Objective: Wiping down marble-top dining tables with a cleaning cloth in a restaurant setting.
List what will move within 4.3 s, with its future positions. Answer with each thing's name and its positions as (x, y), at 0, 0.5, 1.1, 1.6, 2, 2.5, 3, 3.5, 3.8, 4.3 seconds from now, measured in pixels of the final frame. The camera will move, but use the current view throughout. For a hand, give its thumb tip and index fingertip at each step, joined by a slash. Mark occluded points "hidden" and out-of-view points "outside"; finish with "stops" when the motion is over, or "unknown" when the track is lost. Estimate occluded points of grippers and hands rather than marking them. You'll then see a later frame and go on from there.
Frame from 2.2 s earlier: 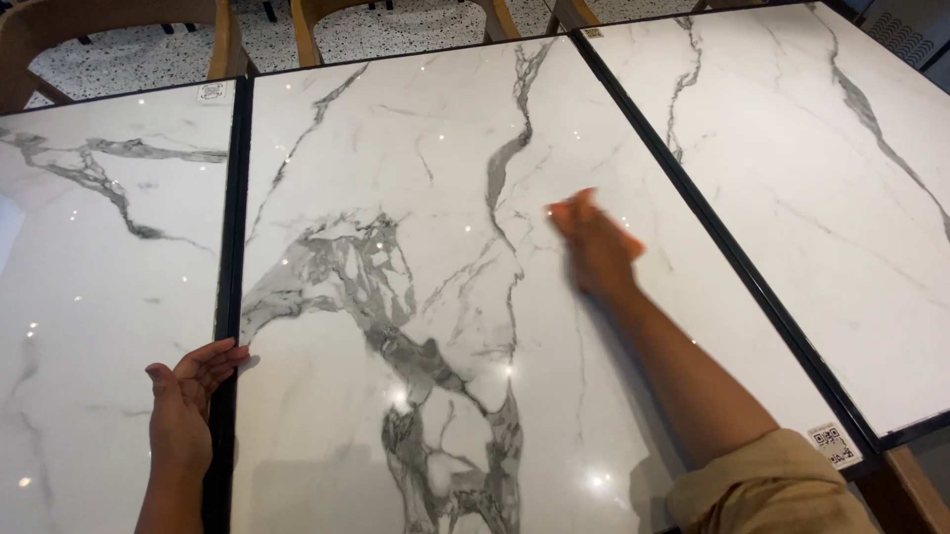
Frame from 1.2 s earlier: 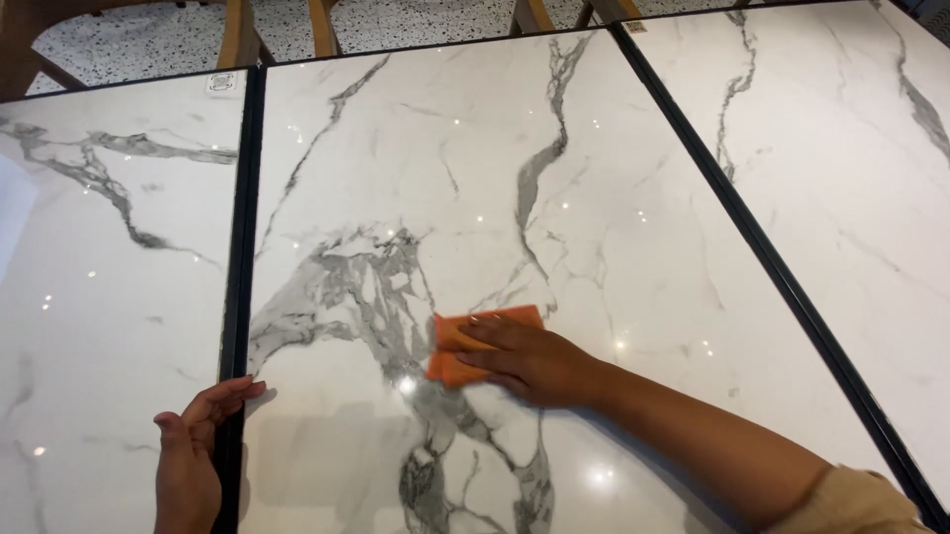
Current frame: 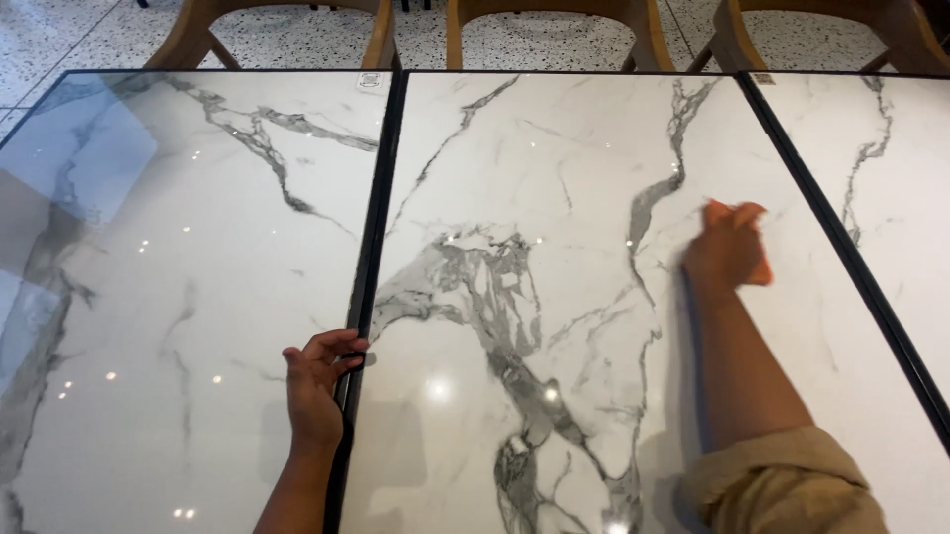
orange cleaning cloth: (736, 239) (539, 310) (418, 316) (476, 261) (573, 314) (392, 416) (578, 300) (520, 398) (458, 350) (623, 350)
left hand: (282, 350)/(354, 336) (263, 354)/(342, 336) (269, 349)/(343, 338) (275, 342)/(345, 335) (257, 345)/(333, 333) (249, 346)/(329, 332) (252, 341)/(332, 331) stops
right hand: (705, 242)/(731, 210) (528, 299)/(510, 284) (421, 330)/(393, 305) (472, 230)/(458, 247) (594, 282)/(569, 282) (394, 441)/(372, 408) (563, 317)/(567, 285) (493, 440)/(469, 395) (573, 318)/(576, 291) (610, 342)/(608, 312)

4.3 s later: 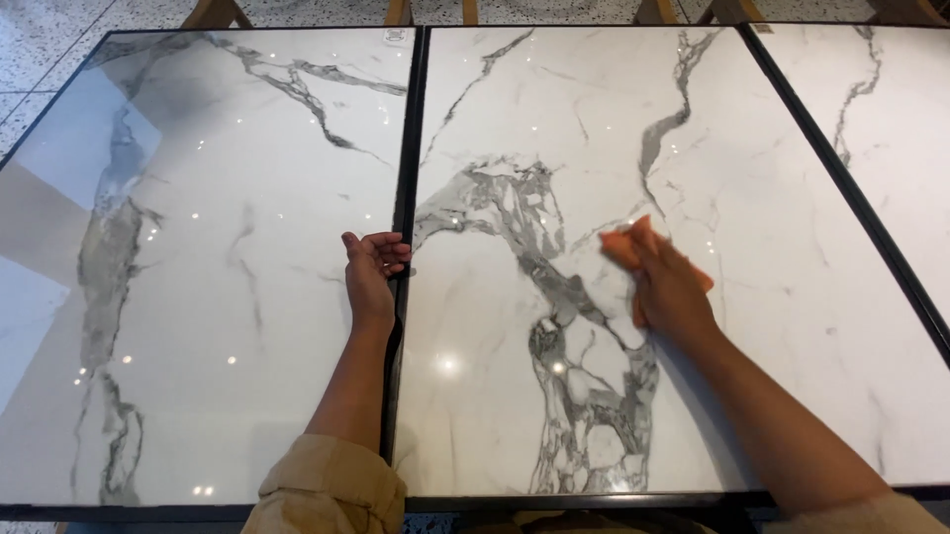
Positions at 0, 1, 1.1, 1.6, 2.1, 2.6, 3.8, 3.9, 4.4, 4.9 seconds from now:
orange cleaning cloth: (649, 260) (589, 324) (567, 404) (785, 264) (851, 359) (708, 406) (858, 246) (785, 218) (816, 238) (643, 285)
left hand: (339, 234)/(399, 240) (341, 241)/(396, 246) (339, 243)/(394, 247) (335, 243)/(395, 246) (339, 244)/(392, 249) (335, 247)/(391, 251) (350, 244)/(399, 253) (347, 244)/(398, 252) (347, 245)/(396, 255) (333, 251)/(387, 259)
right hand: (638, 253)/(634, 228) (572, 346)/(559, 303) (572, 430)/(541, 393) (735, 274)/(693, 252) (849, 353)/(807, 323) (717, 437)/(690, 386) (845, 244)/(838, 209) (772, 225)/(775, 185) (818, 243)/(789, 222) (657, 290)/(626, 271)

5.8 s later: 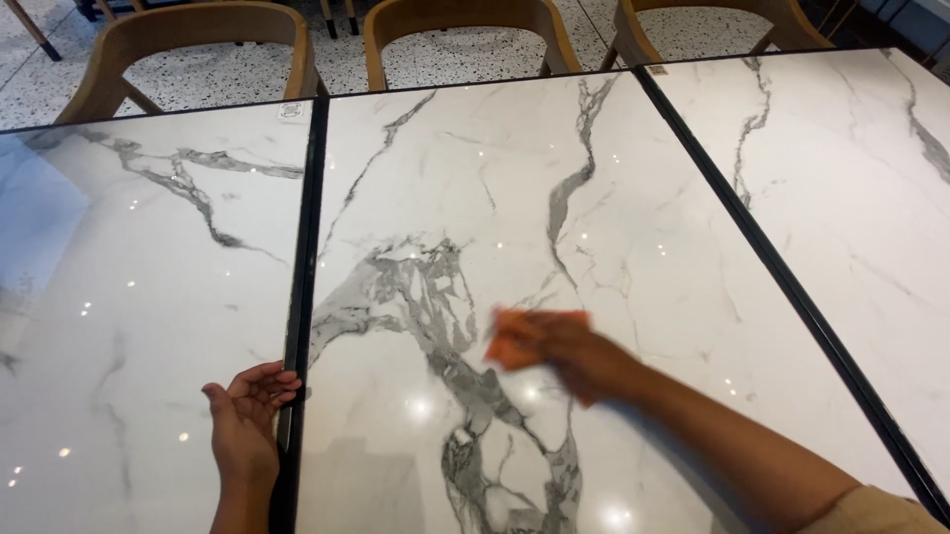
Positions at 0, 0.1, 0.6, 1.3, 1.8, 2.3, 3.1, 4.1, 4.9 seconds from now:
orange cleaning cloth: (537, 341) (614, 280) (414, 321) (358, 308) (555, 243) (399, 383) (493, 404) (656, 371) (711, 400)
left hand: (203, 384)/(280, 367) (215, 379)/(287, 363) (214, 377)/(287, 364) (213, 374)/(288, 359) (221, 372)/(291, 359) (200, 381)/(279, 361) (204, 382)/(279, 366) (193, 387)/(275, 369) (198, 389)/(274, 372)
right hand: (526, 337)/(502, 325) (598, 258)/(569, 268) (411, 331)/(387, 306) (353, 322)/(332, 303) (530, 250)/(533, 227) (404, 378)/(372, 355) (472, 421)/(448, 379) (581, 386)/(569, 342) (706, 423)/(672, 377)

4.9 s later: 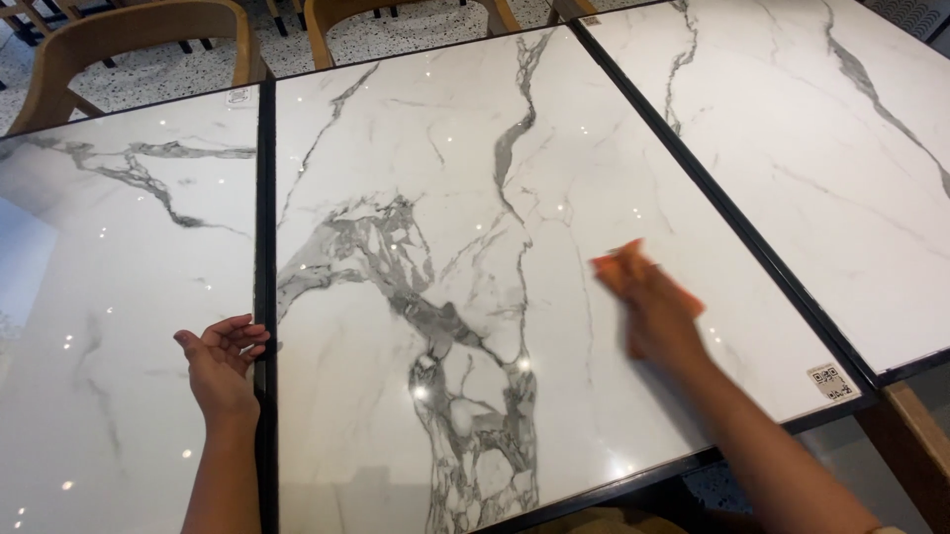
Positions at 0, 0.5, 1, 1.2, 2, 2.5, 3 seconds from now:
orange cleaning cloth: (643, 288) (689, 351) (601, 412) (728, 338) (668, 257) (532, 327) (615, 175)
left hand: (174, 335)/(247, 321) (170, 339)/(243, 323) (161, 344)/(237, 328) (172, 340)/(244, 325) (184, 331)/(254, 323) (185, 332)/(253, 325) (230, 322)/(283, 325)
right hand: (641, 309)/(608, 274) (673, 357)/(649, 319) (622, 433)/(583, 405) (739, 361)/(703, 323) (671, 270)/(639, 242) (544, 336)/(510, 325) (593, 181)/(581, 165)

